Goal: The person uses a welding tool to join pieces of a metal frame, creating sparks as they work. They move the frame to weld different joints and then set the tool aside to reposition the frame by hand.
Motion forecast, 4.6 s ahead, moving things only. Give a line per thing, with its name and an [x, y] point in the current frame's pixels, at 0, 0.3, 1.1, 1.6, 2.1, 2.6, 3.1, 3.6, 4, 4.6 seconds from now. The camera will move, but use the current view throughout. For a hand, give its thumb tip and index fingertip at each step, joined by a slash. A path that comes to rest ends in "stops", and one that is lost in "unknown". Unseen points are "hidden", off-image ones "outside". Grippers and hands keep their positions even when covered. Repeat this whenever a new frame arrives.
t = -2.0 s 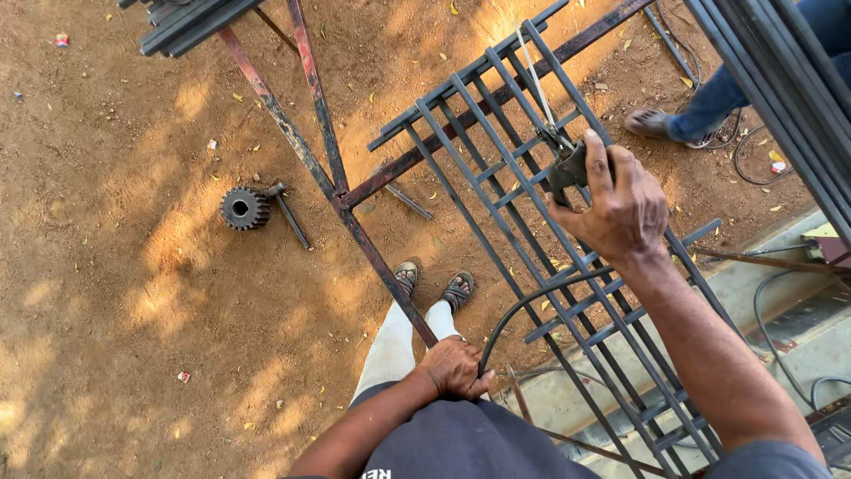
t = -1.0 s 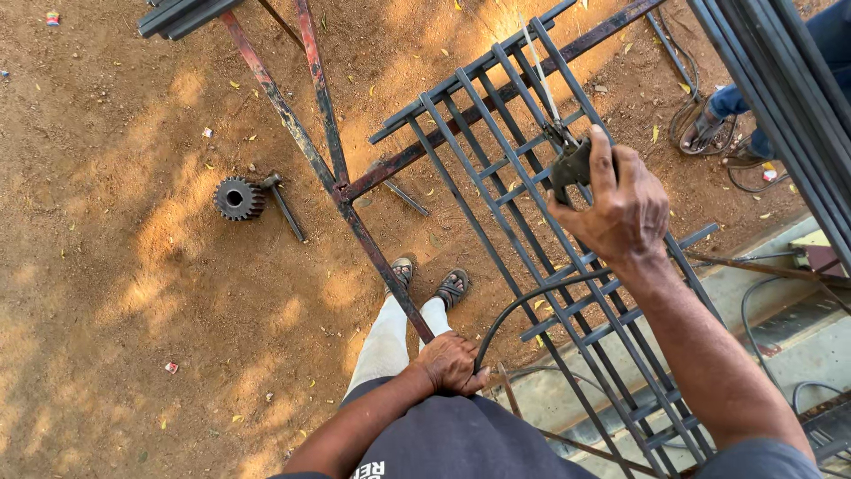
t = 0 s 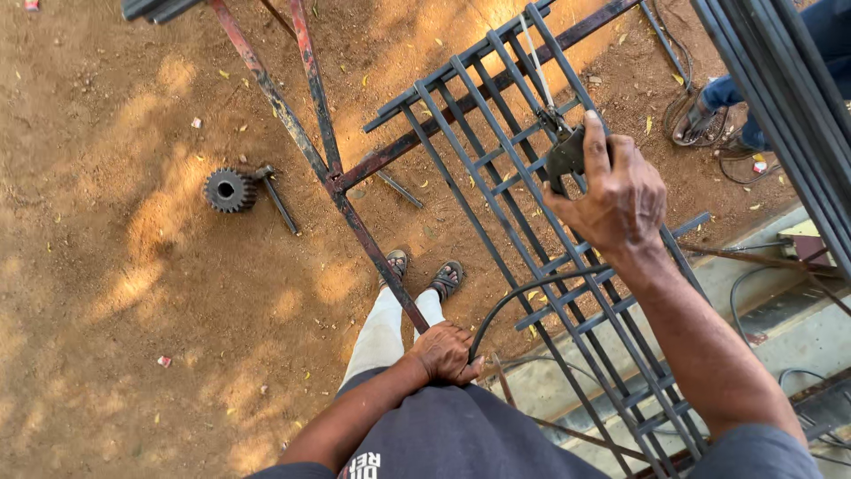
black welding electrode holder with rod and cable: [568, 150] [568, 144] [578, 133] [577, 144] [575, 148] [574, 151] [575, 151] [576, 151] [575, 151] [550, 168]
left hand: [482, 361]/[460, 357] [483, 362]/[464, 354] [484, 363]/[465, 353] [485, 364]/[467, 352] [485, 363]/[466, 351] [497, 342]/[476, 317] [571, 198]/[553, 176] [574, 197]/[558, 170] [576, 198]/[559, 166] [561, 221]/[541, 183]
right hand: [548, 186]/[594, 115] [551, 179]/[597, 105] [555, 170]/[611, 92] [560, 173]/[607, 102] [558, 180]/[602, 108] [557, 179]/[601, 109] [575, 176]/[603, 111] [573, 175]/[606, 114] [578, 176]/[604, 111] [548, 184]/[573, 125]

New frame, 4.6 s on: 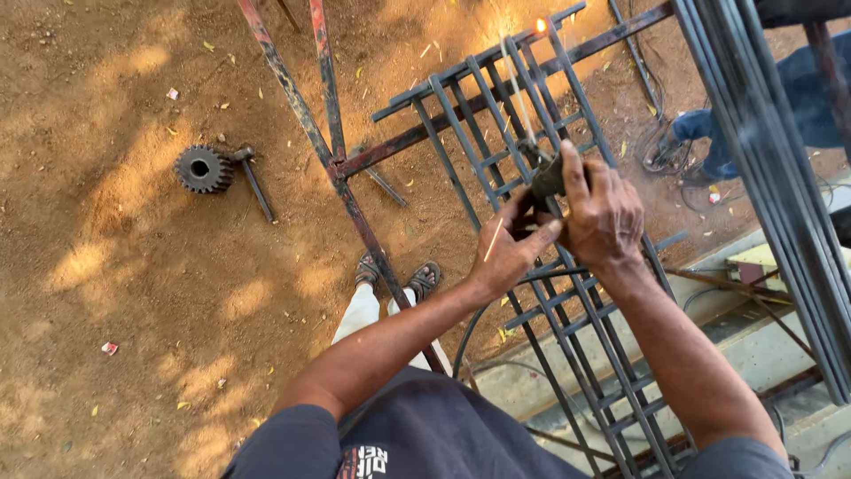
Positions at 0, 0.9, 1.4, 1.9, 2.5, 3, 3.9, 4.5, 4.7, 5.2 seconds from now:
black welding electrode holder with rod and cable: [549, 178] [547, 180] [547, 180] [546, 179] [523, 204] [524, 207] [522, 207] [526, 213] [523, 227] [524, 240]
left hand: [556, 229]/[538, 191] [557, 232]/[539, 189] [557, 230]/[537, 188] [556, 230]/[538, 188] [533, 253]/[524, 216] [534, 254]/[519, 215] [534, 254]/[519, 215] [538, 256]/[526, 219] [533, 270]/[523, 236] [534, 275]/[523, 245]
right hand: [544, 193]/[575, 140] [539, 203]/[569, 147] [537, 204]/[569, 147] [539, 203]/[569, 146] [517, 234]/[535, 172] [514, 237]/[536, 178] [520, 234]/[538, 179] [523, 241]/[540, 188] [520, 250]/[535, 203] [522, 259]/[532, 218]

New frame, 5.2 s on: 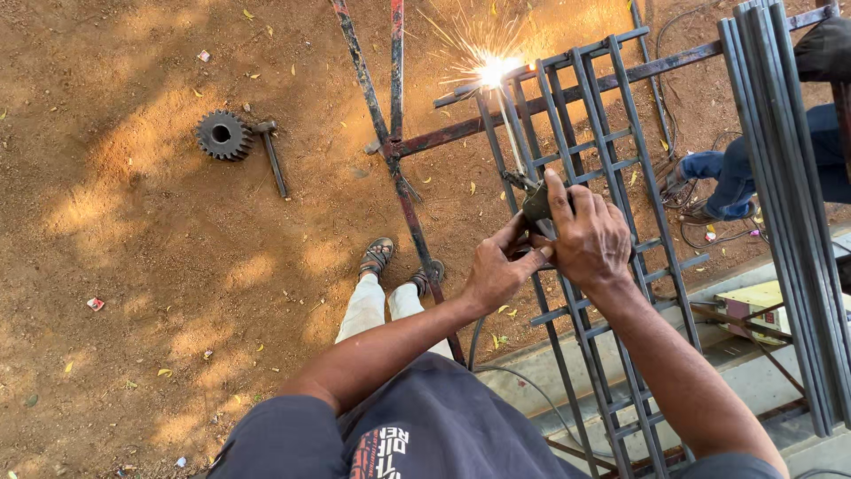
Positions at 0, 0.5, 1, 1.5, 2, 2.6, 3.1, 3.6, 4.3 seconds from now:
black welding electrode holder with rod and cable: [537, 202] [530, 191] [530, 197] [525, 188] outside outside hidden hidden outside
left hand: [547, 251]/[535, 211] [542, 245]/[528, 201] [540, 250]/[524, 207] [536, 242]/[524, 197] [603, 382]/[652, 321] outside outside outside outside
right hand: [530, 232]/[554, 170] [525, 226]/[547, 156] [522, 231]/[546, 165] [519, 225]/[543, 149] [717, 377]/outside outside unknown

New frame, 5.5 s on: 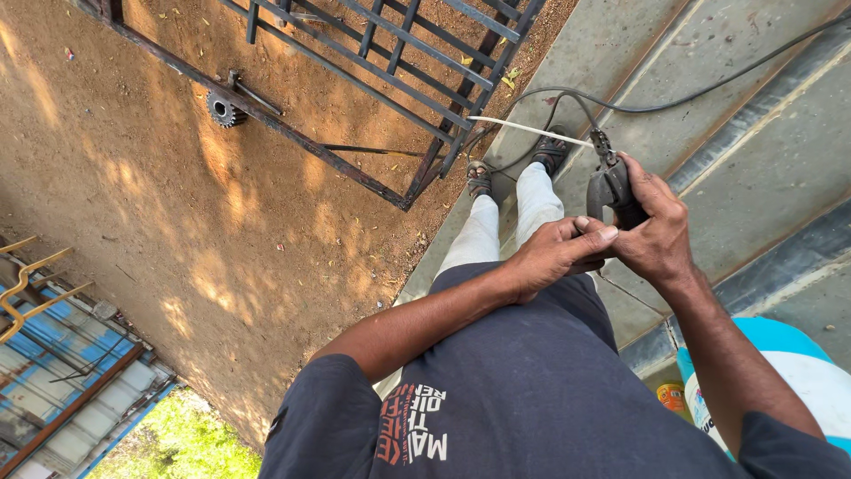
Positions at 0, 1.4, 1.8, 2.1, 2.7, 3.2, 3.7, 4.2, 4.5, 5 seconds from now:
black welding electrode holder with rod and cable: [613, 189] [610, 184] [612, 182] [608, 182] [633, 162] [625, 156] stops
left hand: [611, 229]/[613, 241] [599, 228]/[607, 238] [602, 226]/[608, 237] [599, 225]/[604, 235] [624, 207]/[617, 225] [607, 205]/[607, 211] stops
right hand: [588, 219]/[622, 152] [581, 219]/[617, 149] [585, 218]/[618, 148] [582, 218]/[614, 149] [596, 195]/[650, 126] [594, 192]/[635, 123] [592, 192]/[641, 120] stops

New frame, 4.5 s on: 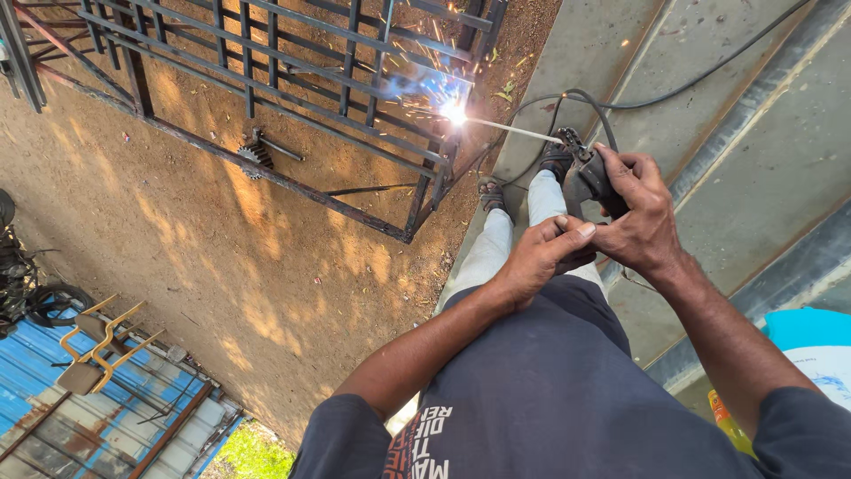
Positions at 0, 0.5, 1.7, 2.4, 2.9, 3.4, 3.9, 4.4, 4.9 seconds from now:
black welding electrode holder with rod and cable: [593, 180] [591, 177] [599, 148] [600, 148] [599, 154] [601, 159] [600, 166] [601, 181] [617, 189]
left hand: [584, 228]/[589, 235] [583, 225]/[588, 232] [587, 198]/[586, 206] [587, 199]/[587, 207] [584, 204]/[585, 212] [588, 207]/[590, 213] [585, 213]/[588, 219] [589, 224]/[589, 229] [600, 233]/[603, 236]
right hand: [565, 220]/[599, 145] [563, 219]/[598, 144] [564, 191]/[608, 110] [565, 193]/[611, 111] [565, 195]/[610, 117] [569, 199]/[613, 124] [567, 206]/[611, 132] [577, 215]/[612, 150] [582, 221]/[632, 165]

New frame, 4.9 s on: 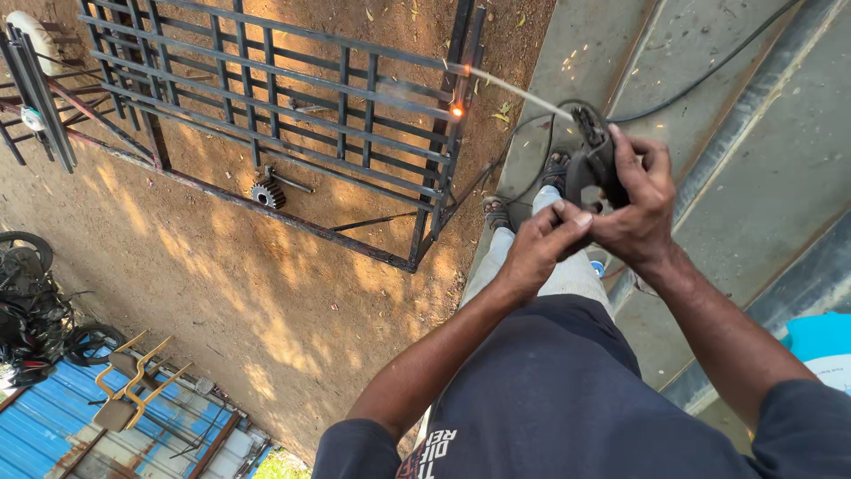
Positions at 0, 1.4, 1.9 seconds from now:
black welding electrode holder with rod and cable: [598, 162] [601, 242] [601, 286]
left hand: [583, 218]/[588, 222] [588, 277]/[597, 276] [592, 314]/[599, 310]
right hand: [560, 204]/[612, 128] [574, 271]/[606, 219] [577, 310]/[604, 266]

